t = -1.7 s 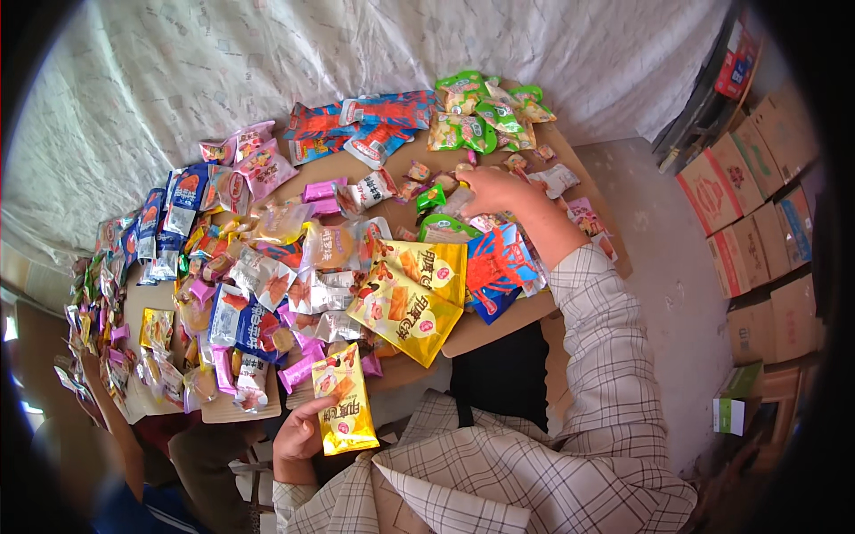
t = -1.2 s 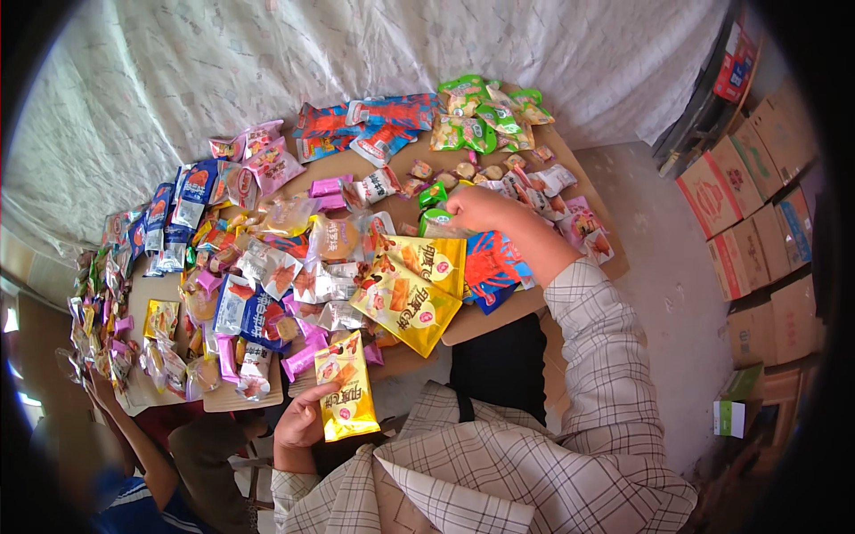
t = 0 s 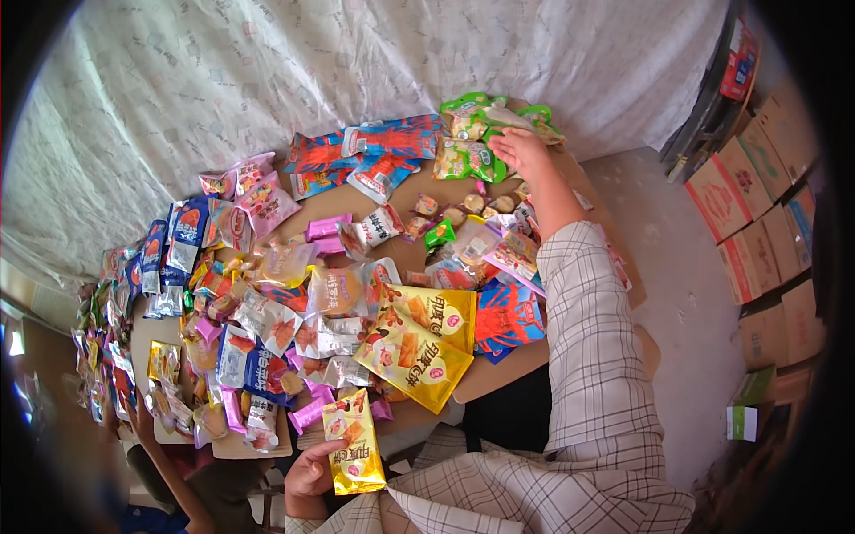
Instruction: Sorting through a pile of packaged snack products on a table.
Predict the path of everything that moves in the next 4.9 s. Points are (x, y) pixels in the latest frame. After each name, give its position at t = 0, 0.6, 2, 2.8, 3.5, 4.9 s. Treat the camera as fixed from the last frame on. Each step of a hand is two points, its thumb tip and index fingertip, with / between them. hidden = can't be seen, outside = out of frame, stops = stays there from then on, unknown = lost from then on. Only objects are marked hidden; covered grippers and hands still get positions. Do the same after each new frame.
yellow flatbread snack packet: (353, 443) (355, 441) (372, 421) (349, 429) (420, 329) (420, 329)
left hand: (313, 469)/(344, 442) (317, 467)/(349, 441) (352, 453)/(361, 427) (344, 445)/(344, 439) (397, 416)/(364, 365) (279, 468)/(272, 459)
right hand: (502, 127)/(497, 126) (534, 131)/(537, 122) (536, 370)/(535, 359) (515, 385)/(518, 374) stops

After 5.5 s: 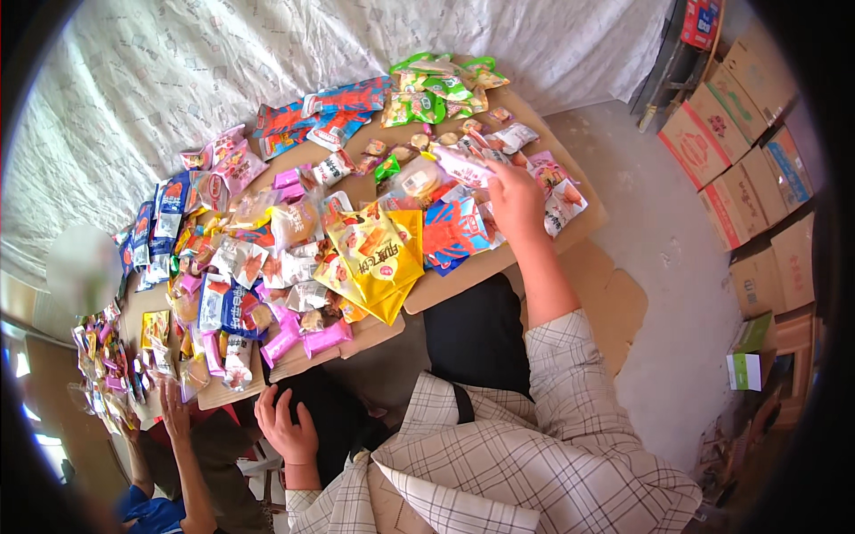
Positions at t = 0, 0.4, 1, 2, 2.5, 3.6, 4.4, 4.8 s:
yellow flatbread snack packet: (375, 252) (375, 252) (375, 252) (375, 252) (375, 252) (375, 252) (391, 256) (393, 256)
pink puffy snack bag: (466, 166) (486, 185) (357, 390) (360, 403) (324, 405) (324, 421) (328, 414) (336, 392)
blue and red snack pouch: (456, 228) (456, 228) (456, 228) (449, 231) (457, 194) (295, 143) stops
left hand: (299, 407)/(287, 393) (295, 408)/(286, 394) (349, 408)/(341, 372) (344, 415)/(351, 387) (310, 424)/(317, 387) (304, 434)/(331, 390) (303, 424)/(328, 383) (304, 405)/(323, 372)
right hand: (488, 179)/(491, 163) (513, 182)/(501, 184) (368, 365)/(361, 352) (465, 230)/(461, 212) (492, 178)/(479, 174) (355, 175)/(338, 157) (391, 239)/(386, 193) (406, 235)/(392, 195)

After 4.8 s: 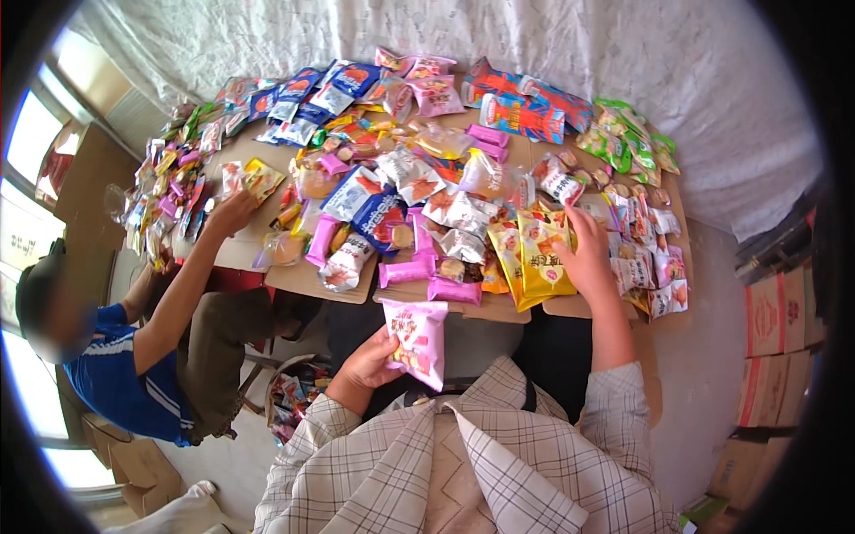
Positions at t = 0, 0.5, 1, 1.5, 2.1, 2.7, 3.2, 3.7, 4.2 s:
pink puffy snack bag: (415, 340) (414, 306) (414, 166) (420, 69) stops
blue and red snack pouch: (522, 117) (522, 117) (522, 117) (522, 117) (522, 117) (522, 117) (522, 117) (541, 131) (536, 144)
blue and red snack pouch: hidden hidden hidden (436, 174) (455, 142) (477, 108) (496, 102) stops
left hand: (391, 338)/(417, 317) (410, 321)/(408, 289) (403, 168)/(411, 162) (421, 139)/(413, 126) (445, 167)/(430, 147) (444, 165)/(436, 149) (457, 161)/(457, 148) (488, 156)/(488, 144) (477, 177)/(473, 175)
right hand: (558, 246)/(569, 208) (560, 305)/(566, 288) (556, 306)/(561, 291) (552, 307)/(558, 293) (548, 306)/(557, 295) (549, 306)/(556, 293) (543, 311)/(553, 296) (542, 312)/(552, 297) (529, 320)/(543, 294)

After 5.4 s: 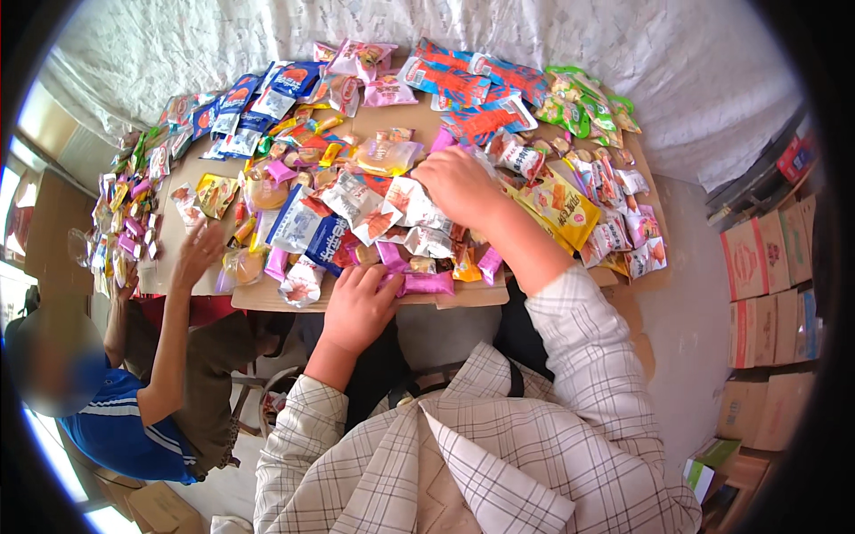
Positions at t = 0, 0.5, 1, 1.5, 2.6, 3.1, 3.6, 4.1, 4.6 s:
blue and red snack pouch: hidden (393, 177) (446, 208) (441, 69) (452, 101) stops
blue and red snack pouch: hidden hidden hidden hidden (441, 184) (441, 184) (440, 186) (456, 80) (450, 76)
clear-wrapped bun: hidden hidden hidden hidden (480, 193) (491, 205) (504, 221) stops
right hand: (429, 188)/(423, 178) (442, 180)/(443, 167) (462, 185)/(470, 179) (445, 186)/(443, 173) (442, 169)/(441, 160) (459, 199)/(451, 177) (459, 193)/(454, 177) (462, 81)/(464, 79) (383, 183)/(372, 152)

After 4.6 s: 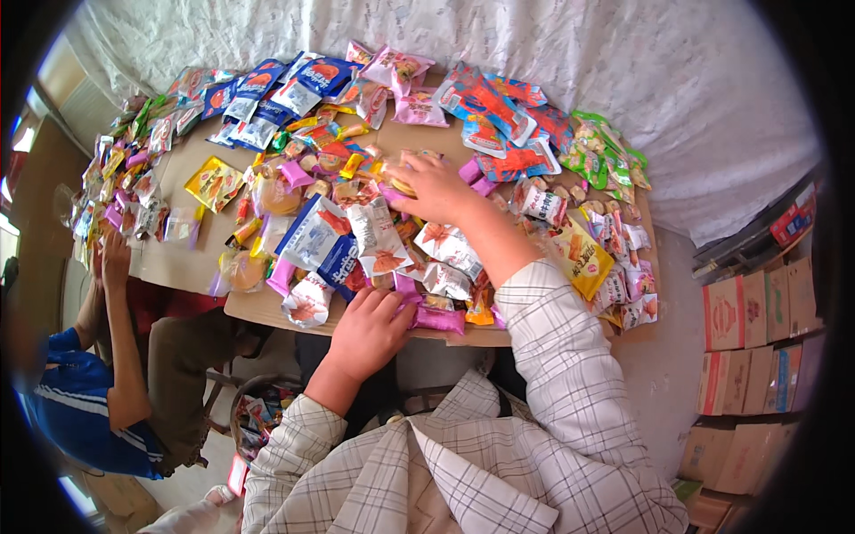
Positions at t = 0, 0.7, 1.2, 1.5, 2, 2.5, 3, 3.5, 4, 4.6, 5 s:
clear-wrapped round yellow cake: (407, 174) (464, 228) (477, 227) stops
dark blue and white snack pouch: (313, 232) (313, 232) (313, 232) (313, 232) (313, 232) (313, 232) (316, 236) (326, 224) (382, 171) (313, 84) (313, 84)
dark blue and white snack pouch: (343, 263) (343, 263) (343, 263) (343, 263) (343, 263) (343, 263) (343, 263) (343, 263) (347, 232) hidden hidden
small pink wrapped bar: (394, 196) (394, 196) (394, 196) (394, 196) (429, 195) (427, 206) (437, 194) stops
small white snack packet: hidden hidden hidden hidden (371, 206) (371, 206) hidden hidden hidden (316, 234) (356, 241)
right hand: (400, 204)/(393, 170) (472, 236)/(448, 222) (369, 254)/(352, 210) (365, 266)/(352, 239) (429, 204)/(435, 172) (432, 213)/(423, 191) (351, 252)/(334, 205) (351, 224)/(345, 202) (394, 186)/(384, 194) (319, 232)/(307, 204) (388, 246)/(365, 235)

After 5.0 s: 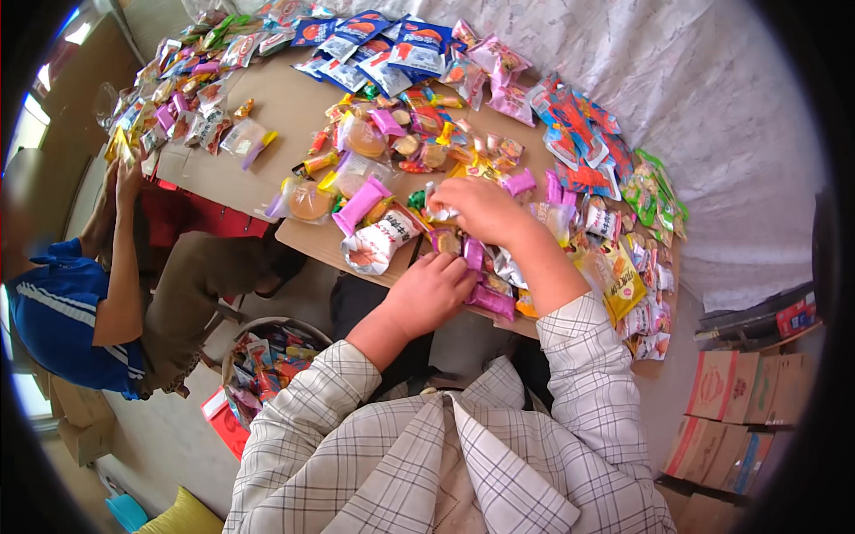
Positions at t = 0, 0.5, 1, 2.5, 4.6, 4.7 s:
yellow flatbread snack packet: (623, 278) (623, 278) (623, 278) (623, 278) (623, 278) (607, 270)
small white snack packet: (442, 202) (481, 194) stops
left hand: (463, 302)/(470, 280) (462, 313)/(471, 279) (455, 289)/(454, 270) (455, 307)/(464, 271) (433, 301)/(442, 268) (432, 300)/(443, 268)
right hand: (456, 218)/(437, 201) (508, 256)/(508, 218) (515, 289)/(523, 257) (541, 302)/(556, 268) (602, 306)/(616, 297) (571, 309)/(580, 300)

